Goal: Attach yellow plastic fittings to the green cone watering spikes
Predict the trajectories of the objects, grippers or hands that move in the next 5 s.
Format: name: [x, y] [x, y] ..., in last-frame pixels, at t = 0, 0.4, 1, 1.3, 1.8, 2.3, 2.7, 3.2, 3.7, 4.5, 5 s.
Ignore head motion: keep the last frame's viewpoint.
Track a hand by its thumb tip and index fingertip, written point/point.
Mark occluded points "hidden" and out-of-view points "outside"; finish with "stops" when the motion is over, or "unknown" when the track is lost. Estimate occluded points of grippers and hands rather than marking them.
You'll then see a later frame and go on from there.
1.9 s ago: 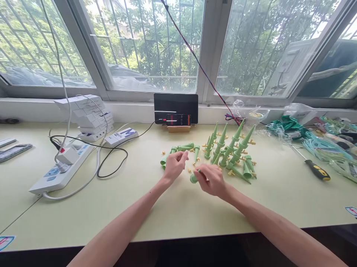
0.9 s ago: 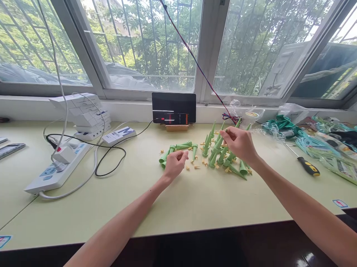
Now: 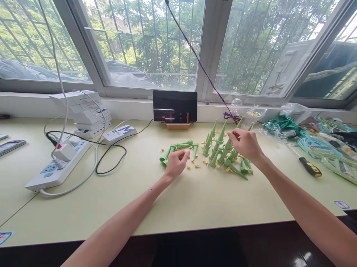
green cone watering spike: [195, 151] [195, 151] [195, 151] [195, 151] [194, 151] [193, 151] [193, 150] [189, 151] [186, 159] [176, 155] [176, 154]
left hand: [191, 151]/[189, 162] [191, 152]/[190, 162] [191, 152]/[189, 162] [189, 150]/[187, 161] [190, 152]/[188, 162] [190, 152]/[188, 162] [190, 153]/[187, 163] [182, 145]/[181, 147] [186, 147]/[185, 151] [173, 143]/[178, 148] [173, 143]/[178, 148]
right hand: [227, 134]/[235, 143] [225, 137]/[232, 146] [220, 143]/[219, 146] [195, 157]/[197, 160] [192, 155]/[194, 159] [194, 156]/[194, 158] [193, 154]/[194, 158] [191, 160]/[194, 165] [186, 164]/[189, 172] [191, 160]/[189, 158] [179, 168]/[180, 166]

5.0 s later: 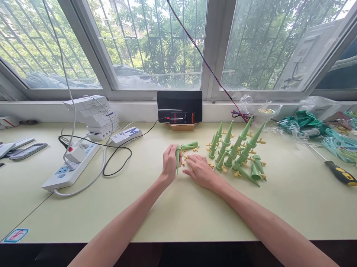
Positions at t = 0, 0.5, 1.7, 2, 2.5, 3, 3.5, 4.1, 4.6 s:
green cone watering spike: [178, 158] [179, 159] [181, 160] [182, 160] [182, 161] [183, 163] [182, 165] [183, 163] hidden
yellow plastic fitting: [190, 167] [188, 164] [188, 166] [188, 165] [190, 158] stops
left hand: [177, 145]/[182, 150] [180, 146]/[184, 151] [182, 147]/[186, 152] [182, 147]/[187, 152] [183, 147]/[186, 153] [187, 148]/[187, 155] [188, 149]/[187, 156] [190, 151]/[190, 157] [192, 151]/[191, 155]
right hand: [183, 170]/[185, 168] [187, 166]/[189, 168] [192, 165]/[189, 166] [193, 164]/[190, 166] [196, 158]/[193, 160] [195, 158]/[191, 158] [194, 159]/[190, 157] [194, 159]/[192, 158] [193, 157]/[193, 160]

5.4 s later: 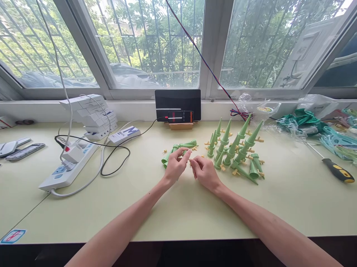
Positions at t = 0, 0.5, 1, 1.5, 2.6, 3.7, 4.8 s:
right hand: [190, 160]/[193, 169] [192, 159]/[195, 170] [193, 157]/[197, 172] [197, 152]/[198, 166] [196, 154]/[197, 165] stops

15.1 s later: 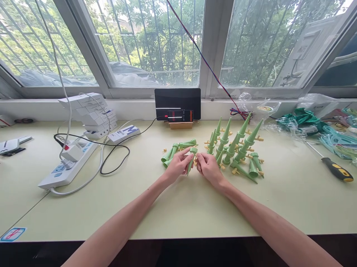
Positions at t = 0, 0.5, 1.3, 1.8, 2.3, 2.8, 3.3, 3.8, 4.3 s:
green cone watering spike: [191, 161] [190, 163] [191, 165] [190, 164] [190, 162] [186, 162] [186, 167] [186, 171] [186, 172]
left hand: [195, 154]/[195, 148] [196, 155]/[195, 162] [197, 155]/[197, 160] [196, 154]/[195, 163] [196, 154]/[196, 152] [190, 159]/[187, 156] [190, 161]/[188, 160] [192, 156]/[192, 161] [192, 157]/[191, 162]
right hand: [196, 153]/[199, 164] [196, 153]/[199, 166] [197, 153]/[200, 169] [197, 152]/[197, 167] [200, 151]/[198, 167] [204, 149]/[200, 161] [199, 153]/[202, 162] [197, 163]/[197, 164] [199, 166]/[196, 166]

